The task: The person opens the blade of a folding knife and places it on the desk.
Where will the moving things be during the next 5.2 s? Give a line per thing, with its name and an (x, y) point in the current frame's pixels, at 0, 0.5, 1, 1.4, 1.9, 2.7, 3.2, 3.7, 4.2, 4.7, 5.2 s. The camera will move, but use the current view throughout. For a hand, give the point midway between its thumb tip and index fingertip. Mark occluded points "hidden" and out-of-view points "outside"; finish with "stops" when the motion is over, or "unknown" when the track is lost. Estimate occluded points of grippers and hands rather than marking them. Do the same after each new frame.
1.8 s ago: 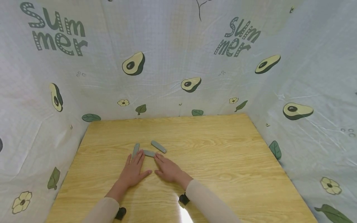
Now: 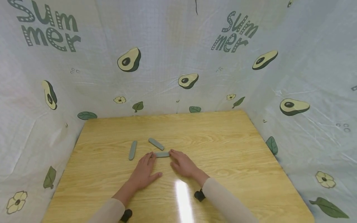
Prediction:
gray-green folding knife: (162, 155) (160, 155) (163, 159) (164, 160) (165, 154) (167, 153) (167, 159) (163, 158) (163, 159) (167, 159) (167, 162)
left hand: (157, 165) (152, 158) (155, 162) (156, 165) (157, 160) (164, 161) (159, 154) (159, 160) (160, 160) (159, 162) (157, 163)
right hand: (170, 159) (167, 157) (169, 160) (170, 163) (170, 152) (170, 148) (165, 156) (164, 160) (165, 159) (169, 153) (173, 150)

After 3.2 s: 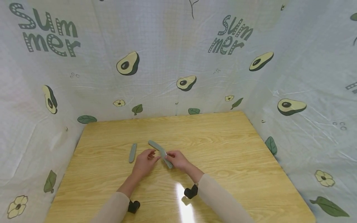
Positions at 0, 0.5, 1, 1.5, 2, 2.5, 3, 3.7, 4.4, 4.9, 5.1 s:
left hand: (158, 156) (159, 161) (160, 162) (158, 164) (157, 165) (154, 163) (153, 163) (153, 159) (152, 156) stops
right hand: (164, 157) (163, 162) (164, 161) (169, 155) (172, 151) (182, 157) (185, 158) (187, 157) (186, 154) stops

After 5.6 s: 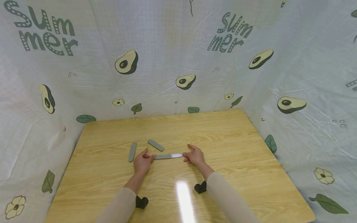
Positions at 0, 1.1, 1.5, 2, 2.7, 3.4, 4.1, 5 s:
gray-green folding knife: (156, 145) (156, 145) (156, 145) (155, 144) (154, 141) (158, 141) (160, 140) (163, 144)
left hand: (150, 154) (147, 145) (150, 146) (151, 145) (150, 142) (147, 138) (149, 140) (158, 145)
right hand: (186, 150) (166, 142) (162, 143) (160, 144) (161, 141) (165, 140) (167, 140) (167, 142)

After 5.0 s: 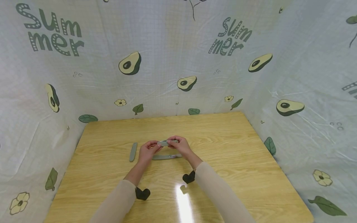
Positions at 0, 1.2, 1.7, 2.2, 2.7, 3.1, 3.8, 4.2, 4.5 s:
gray-green folding knife: (164, 144) (170, 151) (170, 151) (167, 146) (166, 146) (167, 150) (167, 159) stops
left hand: (159, 145) (163, 151) (160, 150) (152, 148) (151, 148) (152, 152) (151, 159) (151, 162) (151, 162)
right hand: (168, 142) (163, 147) (170, 138) (182, 140) (182, 147) (184, 151) (185, 160) stops

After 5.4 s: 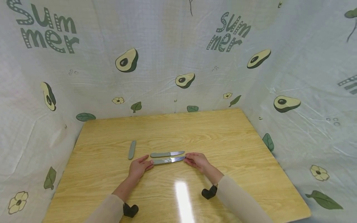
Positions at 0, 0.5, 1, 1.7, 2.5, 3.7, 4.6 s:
left hand: (150, 160) (151, 159) (149, 159) (148, 159) (128, 151) (126, 150) (133, 153)
right hand: (187, 158) (190, 156) (189, 155) (189, 156) (173, 139) (137, 151) (138, 151)

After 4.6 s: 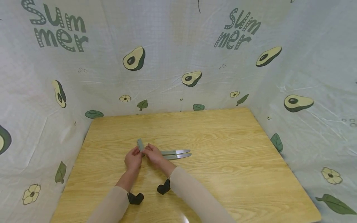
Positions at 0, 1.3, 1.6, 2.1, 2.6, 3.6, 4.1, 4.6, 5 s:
gray-green folding knife: (141, 147) (158, 143) (161, 142) (161, 146) (163, 151) (169, 155) (171, 159) (171, 158) (170, 154)
left hand: (139, 151) (151, 147) (151, 147) (151, 147) (157, 152) (162, 157) (161, 160) (159, 158) (154, 157)
right hand: (145, 149) (156, 143) (161, 140) (161, 146) (162, 151) (167, 153) (166, 150) (173, 145) (184, 148)

